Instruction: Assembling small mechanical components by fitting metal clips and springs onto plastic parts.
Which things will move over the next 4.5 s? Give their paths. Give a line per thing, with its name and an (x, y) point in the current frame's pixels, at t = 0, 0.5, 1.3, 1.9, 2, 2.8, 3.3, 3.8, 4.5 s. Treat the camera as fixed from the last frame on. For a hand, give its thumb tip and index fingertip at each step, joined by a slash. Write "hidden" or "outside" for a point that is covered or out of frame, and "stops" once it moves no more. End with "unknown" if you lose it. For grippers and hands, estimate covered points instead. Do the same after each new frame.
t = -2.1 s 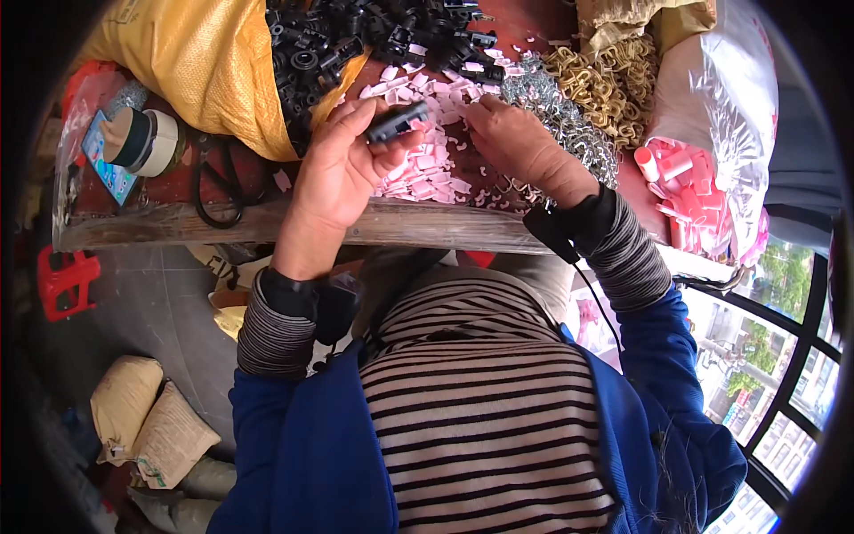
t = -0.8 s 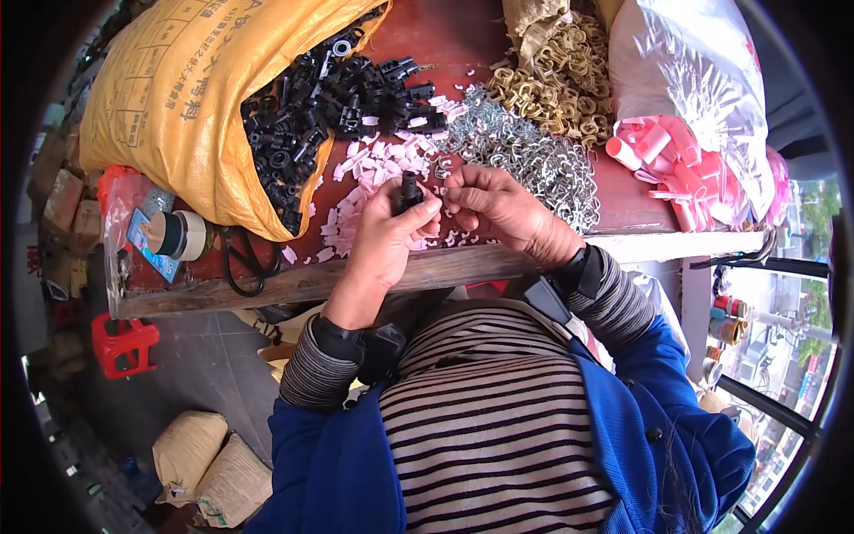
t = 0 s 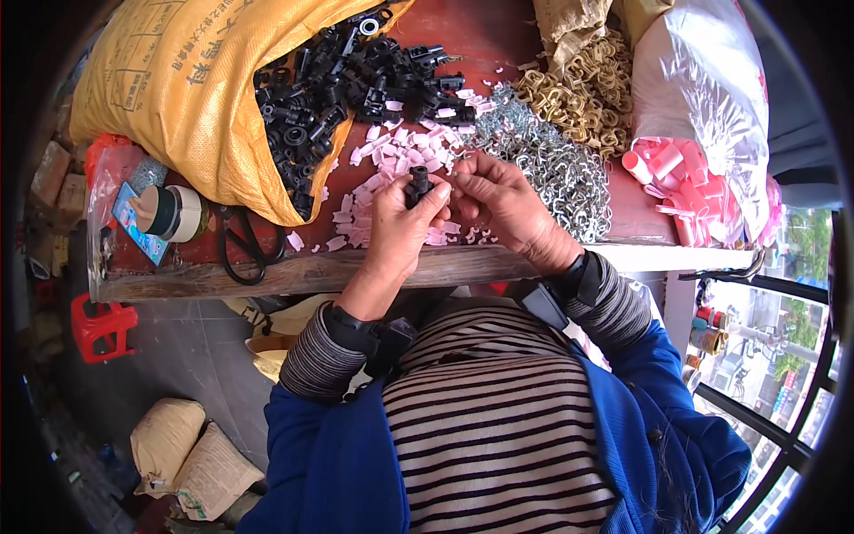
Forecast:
black plastic housing: (418, 188) (416, 192) (473, 199) (478, 211) (476, 222) (516, 215) (499, 203) (492, 205) (517, 208)
small metal spring: (450, 176) (471, 184) (507, 200) hidden hidden hidden hidden hidden hidden
silver metal clip: hidden hidden hidden hidden hidden hidden hidden (564, 179) (532, 213)
left hand: (446, 186)/(445, 188) (445, 190)/(443, 192) (496, 204)/(498, 203) (465, 211)/(480, 202) (463, 215)/(479, 204) (503, 215)/(514, 216) (483, 208)/(491, 208) (475, 212)/(485, 209) (500, 212)/(514, 206)
right hand: (460, 174)/(459, 182) (464, 190)/(462, 182) (517, 215)/(520, 207) (497, 229)/(497, 215) (497, 237)/(493, 221) (566, 189)/(568, 176) (579, 172)/(581, 168) (572, 180)/(565, 175) (545, 216)/(533, 217)

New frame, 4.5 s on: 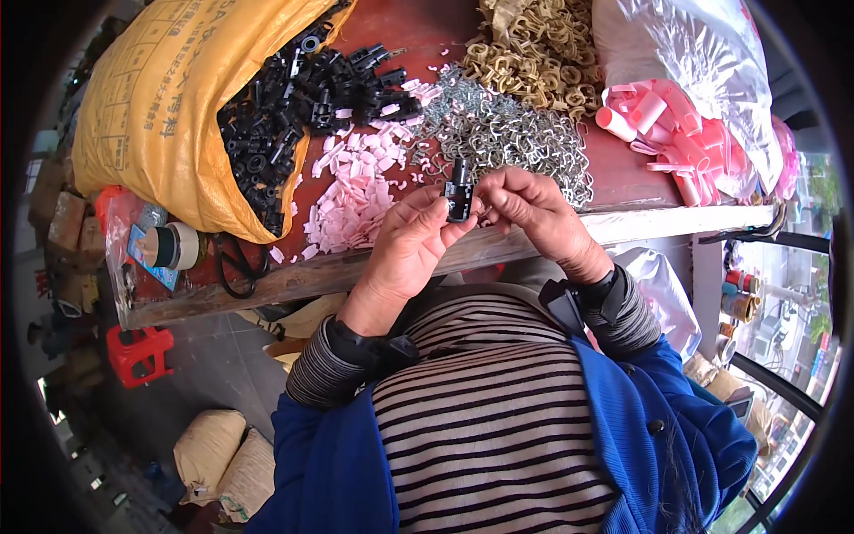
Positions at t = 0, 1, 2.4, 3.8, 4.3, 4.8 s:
black plastic housing: (459, 192) (455, 210) (399, 211) stops
left hand: (440, 201)/(457, 191) (442, 222)/(456, 211) (385, 223)/(404, 215) stops
right hand: (492, 196)/(483, 198) (470, 229)/(477, 226) (539, 86)/(531, 72) (557, 97)/(549, 72) (552, 88)/(550, 80) (550, 102)/(553, 86)

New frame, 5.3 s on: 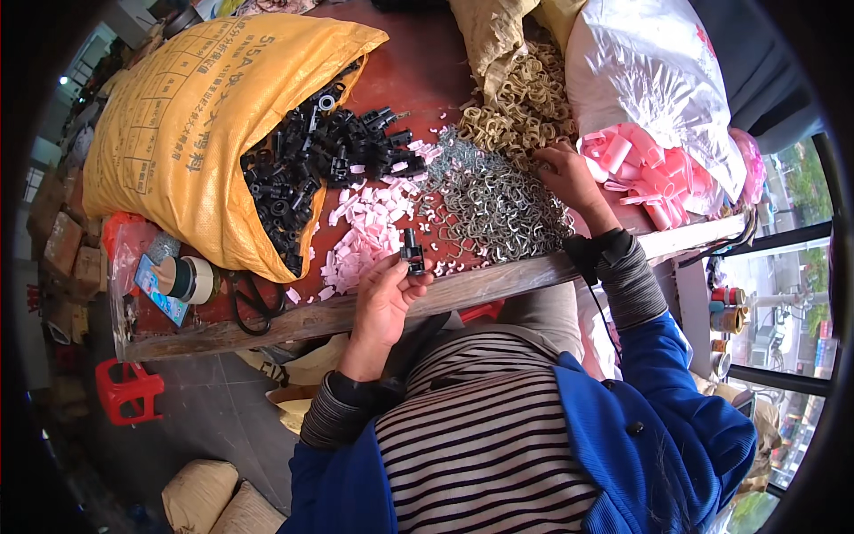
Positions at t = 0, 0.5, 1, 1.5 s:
black plastic housing: (412, 254) (424, 249) (430, 230) (444, 244)
brass-colored clip: hidden (515, 191) (491, 222) (464, 257)
left hand: (401, 262)/(417, 255) (411, 259)/(426, 252) (416, 242)/(433, 229) (427, 253)/(442, 242)
right hand: (542, 170)/(536, 152) (522, 188)/(521, 179) (453, 239)/(446, 233) (465, 264)/(458, 257)

